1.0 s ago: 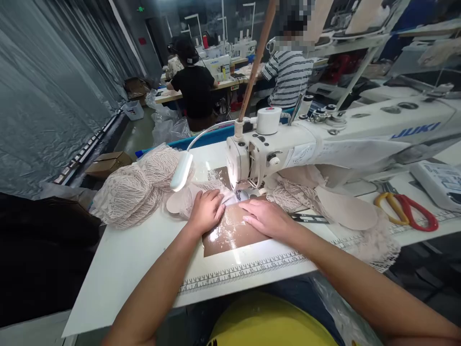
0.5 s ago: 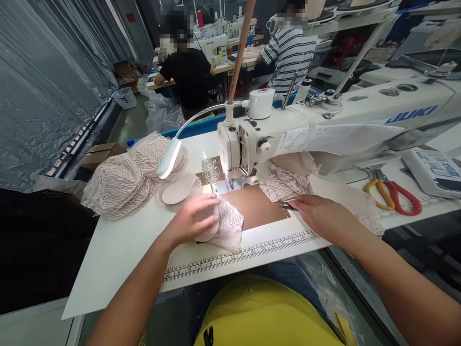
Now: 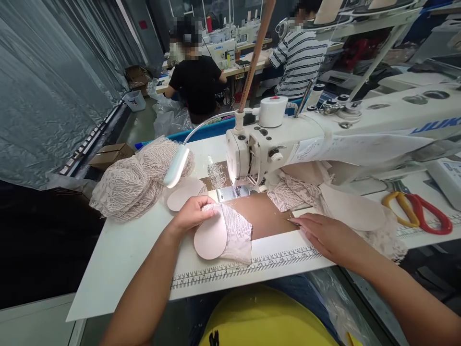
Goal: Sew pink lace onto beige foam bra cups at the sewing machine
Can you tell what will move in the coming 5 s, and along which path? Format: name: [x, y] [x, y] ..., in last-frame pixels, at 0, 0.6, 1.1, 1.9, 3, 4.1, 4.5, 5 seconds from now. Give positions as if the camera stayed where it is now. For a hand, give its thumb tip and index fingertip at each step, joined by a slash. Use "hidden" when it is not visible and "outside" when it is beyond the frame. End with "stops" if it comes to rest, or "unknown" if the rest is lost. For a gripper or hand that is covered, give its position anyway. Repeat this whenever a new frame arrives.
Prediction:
beige foam bra cup with pink lace: [222, 235] [227, 249] [229, 251] [237, 255] [235, 252] [248, 255] [260, 258] [256, 262]
beige foam bra cup with pink lace: [185, 194] [185, 194] [185, 194] [185, 194] [185, 194] [203, 221] [205, 233] [202, 248]
black thread snips: [295, 221] [239, 215] [237, 213] [237, 217] [243, 218] [242, 230] [246, 212] [230, 217]
left hand: [219, 212]/[215, 211] [228, 221]/[234, 220] [233, 222]/[224, 232] [225, 220]/[227, 208] [231, 220]/[230, 225] [207, 199]/[203, 204] [212, 204]/[206, 212] [220, 224]/[221, 212]
right hand: [304, 229]/[288, 220] [235, 219]/[226, 212] [230, 218]/[228, 216] [230, 221]/[233, 224] [237, 222]/[233, 219] [244, 233]/[242, 233] [236, 217]/[241, 219] [224, 219]/[237, 227]

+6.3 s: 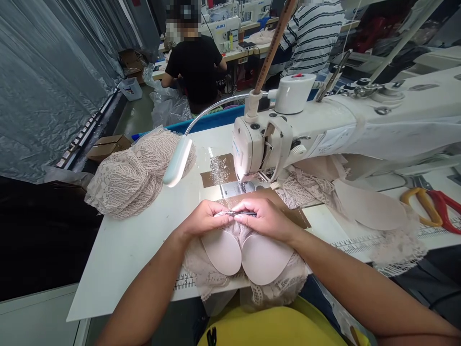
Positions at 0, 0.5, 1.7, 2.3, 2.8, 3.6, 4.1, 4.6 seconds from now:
beige foam bra cup with pink lace: [218, 250] [218, 250] [220, 247] [220, 248] [220, 249] [225, 242] [223, 245] [223, 246]
left hand: [234, 219]/[219, 225] [235, 219]/[226, 227] [232, 216]/[228, 221] [232, 217]/[228, 224] [233, 221]/[227, 226] [217, 205]/[222, 205] [232, 217]/[229, 219] [232, 218]/[229, 224]
right hand: [237, 216]/[231, 216] [237, 213]/[233, 212] [236, 212]/[231, 211] [237, 216]/[231, 213] [235, 220]/[232, 218] [234, 214]/[240, 222] [235, 212]/[234, 215] [237, 216]/[232, 212]

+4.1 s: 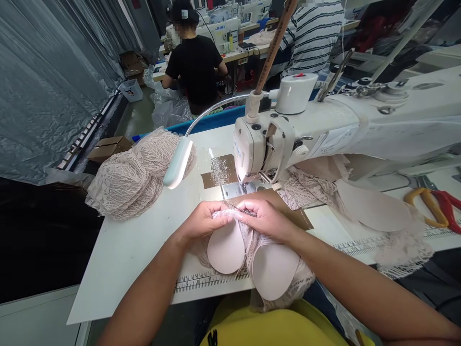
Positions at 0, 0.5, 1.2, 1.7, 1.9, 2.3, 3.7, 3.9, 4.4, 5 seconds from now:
beige foam bra cup with pink lace: [277, 272] [277, 272] [277, 272] [277, 272] [277, 272] [277, 272] [173, 210] [146, 129] [166, 151] [166, 151]
beige foam bra cup with pink lace: [225, 247] [224, 249] [223, 253] [223, 254] [223, 254] [223, 256] [142, 221] [81, 139] [118, 180] [119, 181]
black thread snips: [244, 211] [246, 214] [243, 217] [244, 217] [245, 218] [244, 216] [178, 199] [146, 146] [285, 200] [365, 212]
beige foam bra cup with loose pink lace: [375, 212] [375, 212] [375, 212] [375, 212] [375, 212] [375, 212] hidden hidden hidden [399, 243]
left hand: [234, 219]/[230, 221] [233, 220]/[230, 226] [234, 222]/[221, 229] [235, 224]/[220, 230] [236, 224]/[223, 230] [238, 227]/[224, 232] [99, 206]/[109, 210] [42, 161]/[44, 139] [132, 203]/[128, 184] [281, 235]/[284, 225]
right hand: [236, 213]/[235, 217] [238, 218]/[234, 214] [237, 220]/[235, 219] [237, 220]/[235, 222] [238, 222]/[235, 221] [238, 218]/[239, 221] [170, 205]/[168, 200] [140, 153]/[137, 150] [272, 199]/[270, 198] [349, 211]/[342, 217]

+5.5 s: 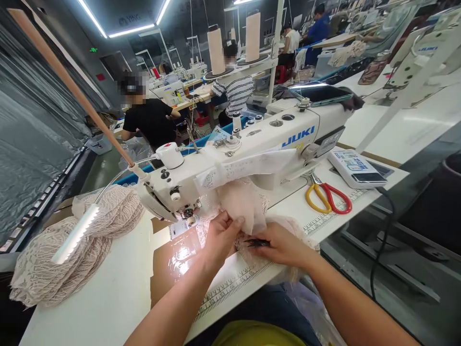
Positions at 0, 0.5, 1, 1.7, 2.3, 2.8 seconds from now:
black thread snips: [258, 242] [241, 236] [263, 212] [177, 278] [120, 319] [220, 246]
beige foam bra cup with loose pink lace: [245, 211] outside outside outside outside outside
beige foam bra cup with loose pink lace: hidden hidden [93, 295] [45, 321] [54, 341] [54, 341]
left hand: [246, 215]/[245, 217] outside [113, 322]/[128, 306] [85, 329]/[104, 296] outside/[137, 316] [79, 325]/[89, 289]
right hand: [252, 250]/[251, 251] [238, 235]/[226, 227] [256, 218]/[249, 209] [163, 286]/[164, 282] [111, 333]/[126, 328] [207, 256]/[207, 245]

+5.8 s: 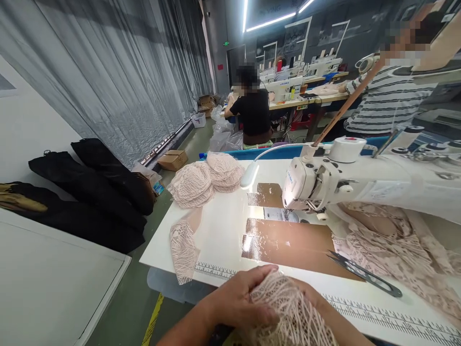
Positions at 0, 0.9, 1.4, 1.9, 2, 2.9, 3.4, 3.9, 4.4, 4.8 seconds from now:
beige foam bra cup with loose pink lace: [288, 312] [289, 258] [280, 239] [278, 256] [278, 256] [296, 258] [279, 243] [274, 219] [279, 226] [274, 213]
left hand: [277, 323]/[280, 277] [256, 240]/[270, 253] [280, 280]/[276, 267] [269, 266]/[269, 253] [269, 266]/[271, 259] [286, 263]/[282, 258] [266, 225]/[260, 230] [294, 233]/[291, 240] [292, 231]/[294, 229] [284, 223]/[289, 220]
right hand: [276, 305]/[261, 298] [296, 252]/[293, 264] [295, 240]/[296, 248] [276, 261]/[276, 267] [276, 256]/[280, 265] [289, 251]/[294, 262] [308, 239]/[305, 242] [309, 235]/[295, 234] [302, 236]/[292, 233] [304, 233]/[291, 225]

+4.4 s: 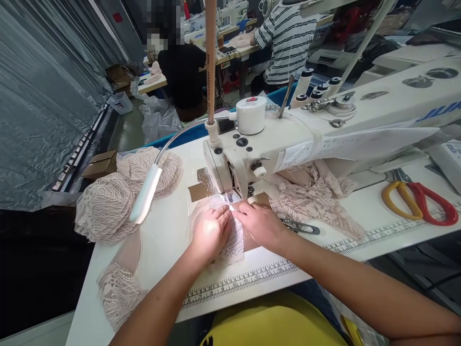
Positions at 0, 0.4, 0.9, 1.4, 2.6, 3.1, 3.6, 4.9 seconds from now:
beige foam bra cup with loose pink lace: [120, 283] [120, 283] [120, 283] [120, 283] [239, 297] [237, 267] [230, 271] [230, 270]
beige foam bra cup with loose pink lace: [216, 227] [210, 212] [210, 211] [203, 208] [156, 266] [133, 270] stops
left hand: [232, 219]/[236, 213] [225, 211]/[231, 204] [224, 209]/[230, 201] [224, 213]/[223, 197] [182, 275]/[187, 259] [207, 327]/[198, 276] outside/[208, 293] [224, 317]/[221, 275]
right hand: [244, 216]/[237, 216] [245, 213]/[234, 207] [245, 214]/[233, 212] [243, 213]/[230, 208] [225, 307]/[210, 275] [241, 326]/[235, 316] [226, 304]/[228, 299] [242, 266]/[243, 282]

